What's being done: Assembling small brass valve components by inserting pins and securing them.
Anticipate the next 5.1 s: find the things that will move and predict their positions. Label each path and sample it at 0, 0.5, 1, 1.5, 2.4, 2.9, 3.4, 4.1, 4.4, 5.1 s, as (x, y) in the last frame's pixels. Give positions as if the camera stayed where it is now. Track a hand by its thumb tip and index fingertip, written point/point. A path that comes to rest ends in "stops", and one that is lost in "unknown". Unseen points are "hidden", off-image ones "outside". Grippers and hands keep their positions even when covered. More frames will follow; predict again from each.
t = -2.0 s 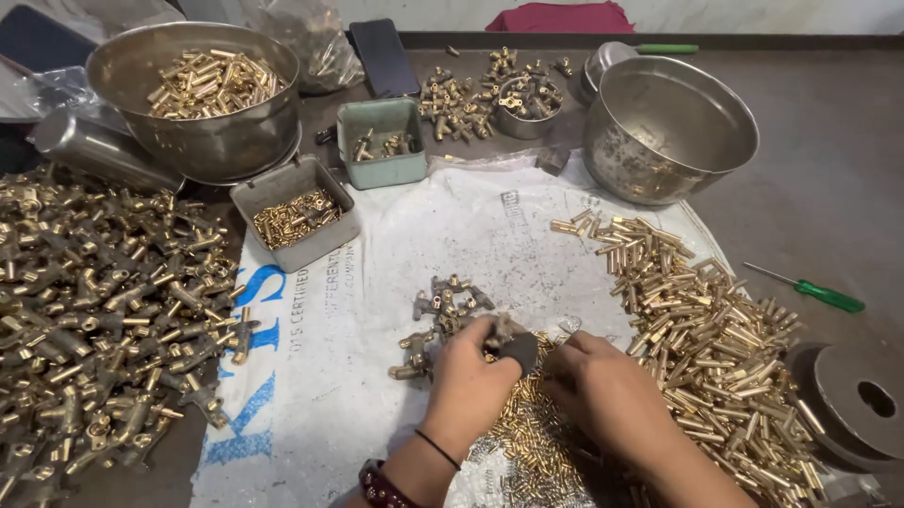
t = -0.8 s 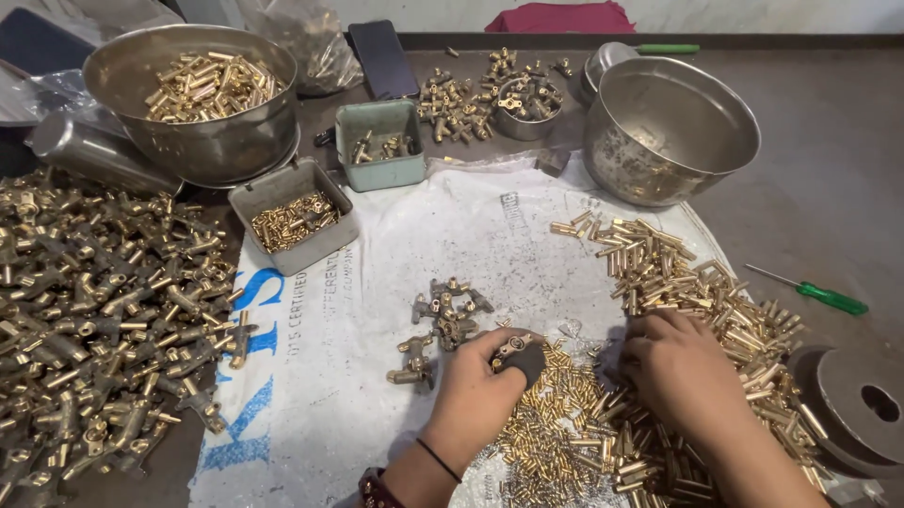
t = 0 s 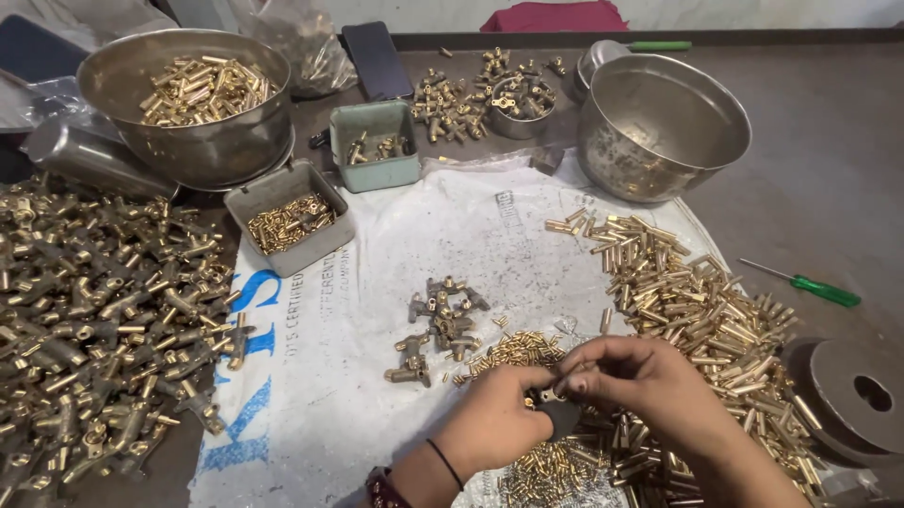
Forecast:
brass valve body: (542, 395) (544, 388) (533, 384) (522, 381) (523, 393) (527, 399) hidden hidden hidden hidden
brass valve body: (411, 344) (411, 344) (411, 344) (411, 344) (411, 344) (411, 344) (411, 344) (407, 343) (518, 332) (547, 383)
left hand: (562, 419)/(562, 394) (552, 417)/(565, 405) (532, 370)/(551, 365) (523, 346)/(541, 367) (523, 350)/(542, 366) (511, 369)/(533, 369) unknown
right hand: (577, 381)/(566, 375) (567, 388)/(568, 371) (607, 351)/(603, 336) (592, 356)/(585, 335) (542, 388)/(551, 373) (552, 416)/(563, 404) (651, 423)/(657, 406) (612, 402)/(610, 381) (577, 372)/(573, 350) (580, 385)/(572, 369)

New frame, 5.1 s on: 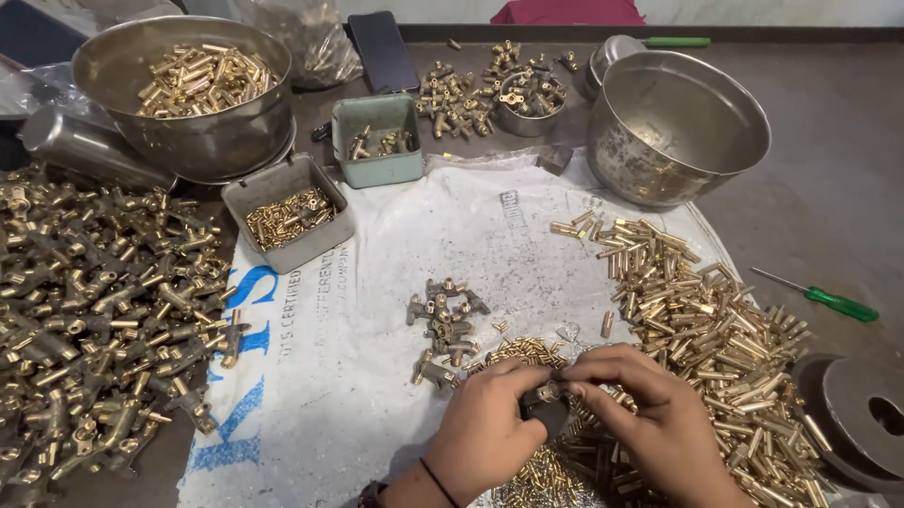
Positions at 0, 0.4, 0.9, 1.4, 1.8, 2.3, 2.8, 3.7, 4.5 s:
brass valve body: (544, 394) (548, 392) (537, 373) (556, 396) (546, 394) (534, 392) (523, 390) (543, 368) hidden
brass valve body: (435, 373) (435, 373) (435, 373) (435, 373) (435, 373) (435, 373) (435, 373) (435, 373) (535, 310)
left hand: (537, 419)/(546, 374) (551, 422)/(564, 385) (543, 403)/(550, 370) (560, 429)/(566, 403) (572, 414)/(575, 408) (587, 461)/(587, 456) (515, 339)/(538, 381) (566, 388)/(572, 412) outside
right hand: (578, 397)/(570, 380) (589, 378)/(574, 354) (601, 346)/(590, 321) (596, 370)/(587, 360) (581, 399)/(571, 373) (510, 331)/(504, 321) (565, 352)/(556, 337) (558, 357)/(555, 350) (555, 337)/(551, 314)

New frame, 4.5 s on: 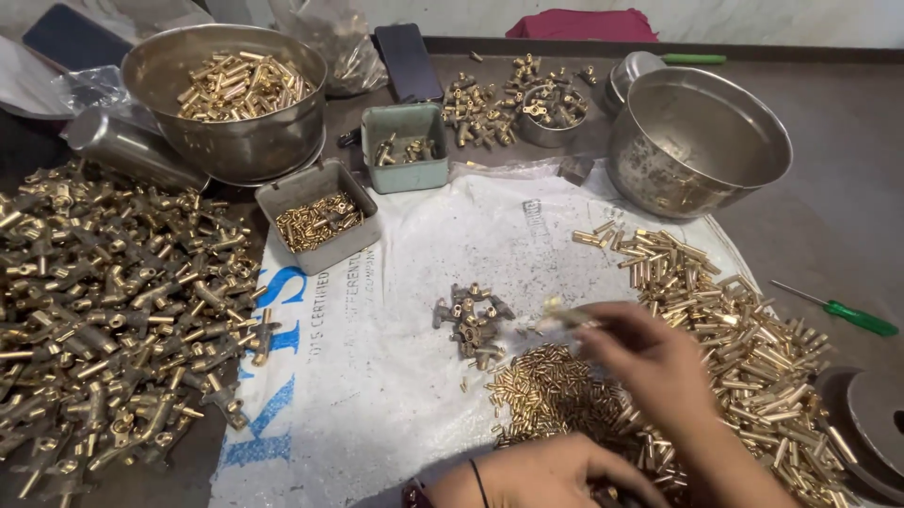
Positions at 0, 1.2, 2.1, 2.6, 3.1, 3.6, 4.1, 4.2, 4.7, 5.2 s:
brass valve body: (562, 316) (545, 339) (564, 396) (537, 362) (566, 392) (585, 415) (574, 420) (569, 415) (547, 391) (540, 398)
left hand: outside (560, 369)/(551, 322) (572, 415)/(582, 380) (546, 390)/(556, 355) (571, 420)/(578, 385) (580, 444)/(593, 419) (576, 389)/(594, 405) (572, 386)/(590, 402) (550, 357)/(566, 395) (533, 350)/(549, 384)
right hand: (582, 343)/(577, 321) (568, 326)/(564, 296) (588, 400)/(585, 380) (643, 428)/(629, 395) (635, 411)/(628, 391) (614, 401)/(600, 386) (575, 337)/(566, 325) (551, 332)/(548, 322) (566, 324)/(569, 315) (570, 407)/(567, 388)

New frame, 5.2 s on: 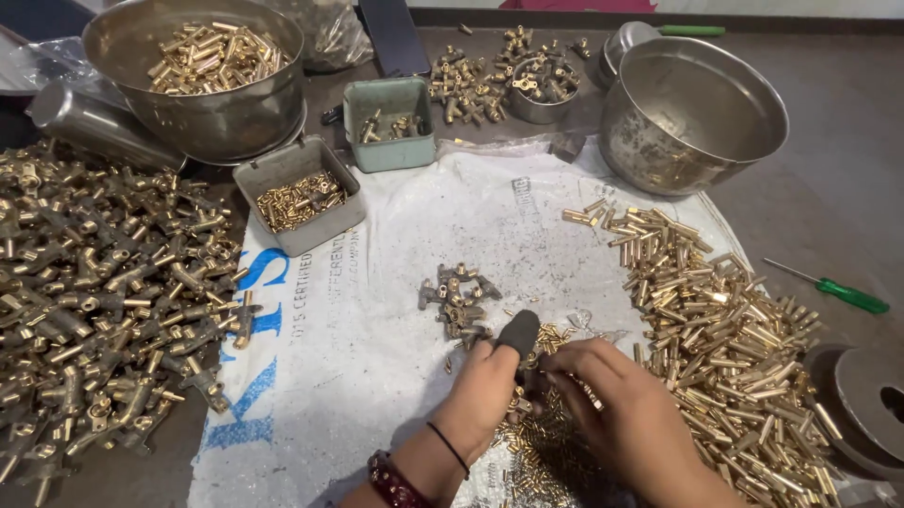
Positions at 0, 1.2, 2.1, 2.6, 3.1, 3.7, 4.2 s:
brass valve body: hidden hidden hidden hidden (525, 450) (520, 425) (516, 406)
brass valve body: (528, 378) (539, 383) (535, 376) (540, 372) (567, 418) (546, 388) (530, 367)
left hand: (521, 329)/(538, 363) (534, 354)/(549, 364) (525, 331)/(538, 355) (532, 343)/(545, 355) (575, 353)/(617, 372) (586, 421)/(594, 433) (529, 328)/(551, 363)
right hand: (557, 387)/(554, 368) (561, 389)/(568, 374) (563, 388)/(565, 365) (584, 369)/(585, 343) (578, 383)/(557, 392) (589, 323)/(579, 309) (566, 306)/(565, 291)

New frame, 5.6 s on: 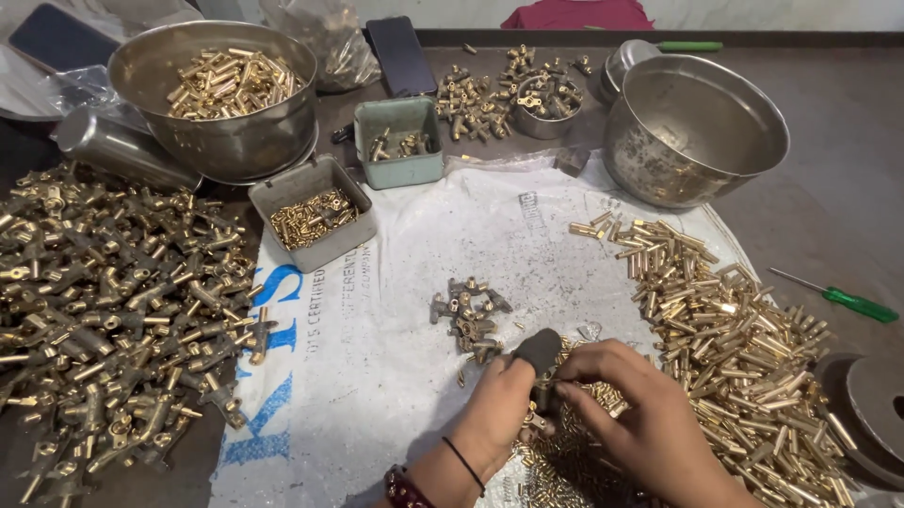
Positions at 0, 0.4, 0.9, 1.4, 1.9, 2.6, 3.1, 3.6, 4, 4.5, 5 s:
brass valve body: (538, 422) (539, 441) (537, 446) (515, 407) (495, 368) (512, 395) hidden hidden hidden hidden hidden
brass valve body: (545, 394) (560, 408) (557, 417) (560, 410) (490, 327) (520, 359) (531, 376) hidden hidden hidden hidden
brass valve body: hidden hidden hidden hidden hidden hidden hidden (491, 295) (587, 330) (550, 361) (553, 375)
left hand: (541, 349)/(560, 371) (569, 346)/(620, 367) (562, 362)/(597, 378) (580, 414)/(566, 410) (473, 304)/(511, 319) (506, 317)/(526, 352) (520, 343)/(538, 355) (597, 451)/(601, 459) (589, 409)/(585, 375) (565, 380)/(562, 356) (565, 403)/(567, 367)
right hand: (565, 399)/(568, 378) (583, 379)/(578, 347) (577, 389)/(580, 359) (630, 345)/(623, 313) (520, 323)/(520, 314) (552, 365)/(547, 347) (555, 366)/(558, 352) (501, 313)/(489, 288) (615, 325)/(610, 302) (601, 372)/(602, 350) (603, 402)/(598, 358)

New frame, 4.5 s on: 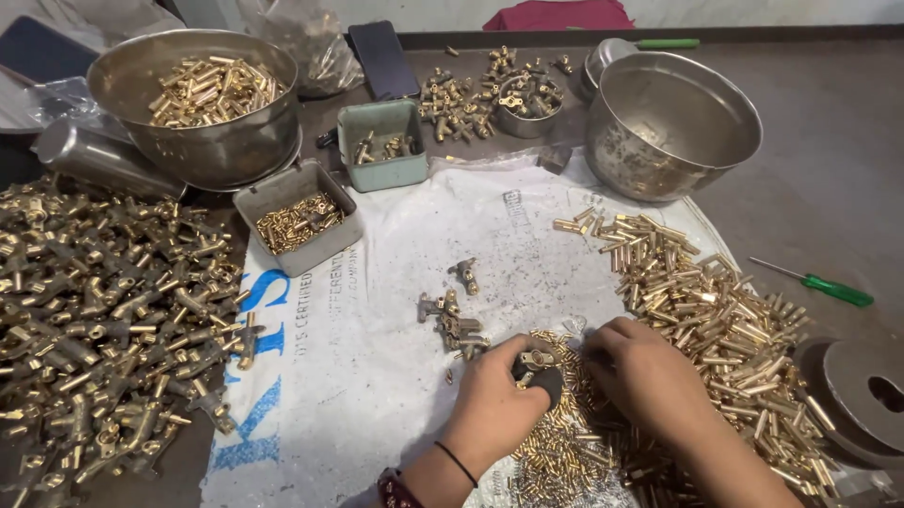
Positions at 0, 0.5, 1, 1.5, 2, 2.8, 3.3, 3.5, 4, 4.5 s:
brass valve body: (537, 358) (541, 372) (540, 366) (541, 387) (549, 373) (555, 384) (546, 386) (542, 386) (532, 387) (528, 380)
left hand: (552, 376)/(549, 353) (554, 399)/(555, 364) (559, 392)/(566, 373) (561, 407)/(570, 378) (559, 389)/(561, 360) (568, 404)/(576, 368) (572, 403)/(585, 409) (559, 371)/(577, 384) (535, 341)/(555, 364) (520, 346)/(544, 367)
right hand: (588, 368)/(589, 346) (590, 397)/(584, 354) (613, 363)/(603, 341) (593, 397)/(580, 373) (612, 361)/(616, 342) (611, 362)/(596, 349) (594, 400)/(582, 365) (633, 350)/(626, 331) (596, 366)/(588, 347) (570, 380)/(563, 359)

